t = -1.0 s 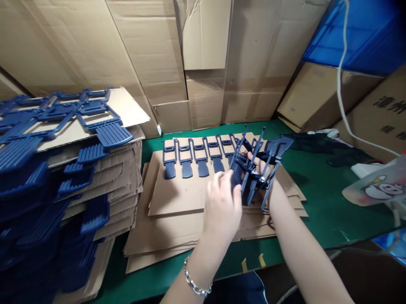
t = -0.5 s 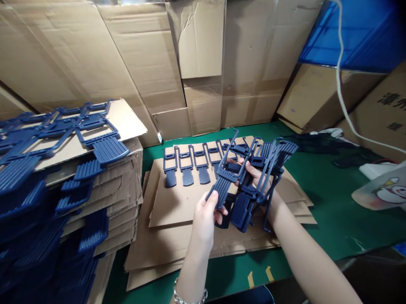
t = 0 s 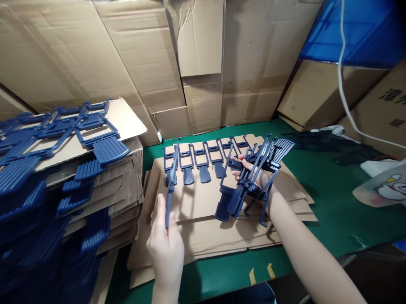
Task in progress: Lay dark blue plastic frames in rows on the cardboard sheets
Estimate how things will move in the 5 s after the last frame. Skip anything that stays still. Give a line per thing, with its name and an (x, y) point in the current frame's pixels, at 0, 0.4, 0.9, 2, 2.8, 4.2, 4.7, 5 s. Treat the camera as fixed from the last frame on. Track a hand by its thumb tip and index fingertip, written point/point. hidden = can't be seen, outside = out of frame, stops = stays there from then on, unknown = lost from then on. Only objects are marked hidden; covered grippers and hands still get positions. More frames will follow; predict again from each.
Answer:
dark blue plastic frame with ribbed paddle: (173, 182) (178, 202) (169, 200) (170, 200) (167, 200) hidden (167, 204) (167, 204)
dark blue plastic frame with ribbed paddle: hidden hidden hidden hidden hidden (165, 202) (210, 230) (196, 224)
left hand: (174, 213)/(161, 196) (173, 245)/(174, 223) (166, 243)/(172, 218) (175, 234)/(175, 217) (171, 235)/(172, 218) (159, 242)/(153, 223) (194, 270)/(195, 259) (181, 268)/(189, 256)

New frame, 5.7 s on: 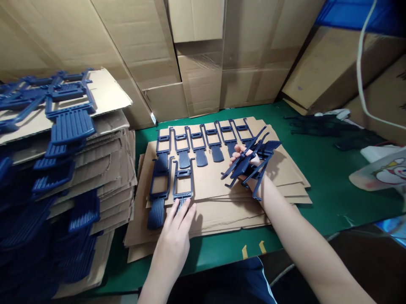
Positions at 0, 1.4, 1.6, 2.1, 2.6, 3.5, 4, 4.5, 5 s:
bunch of dark blue plastic frames: (252, 160) (236, 176) (241, 172) (249, 166) (250, 167) (253, 169) (271, 161) (267, 163) (261, 168)
dark blue plastic frame with ribbed paddle: hidden (198, 169) (181, 166) (205, 182) stops
dark blue plastic frame with ribbed paddle: hidden hidden hidden hidden hidden (216, 165) (225, 175) (226, 179) (226, 179)
left hand: (180, 225)/(195, 207) (183, 192)/(191, 185) (176, 197)/(174, 182) (205, 221)/(221, 204) (206, 216)/(218, 200) (209, 195)/(205, 176) (220, 212)/(234, 188) (228, 217)/(240, 194) (225, 224)/(238, 220)
right hand: (240, 148)/(237, 148) (216, 162)/(203, 162) (222, 159)/(209, 157) (237, 150)/(231, 145) unknown

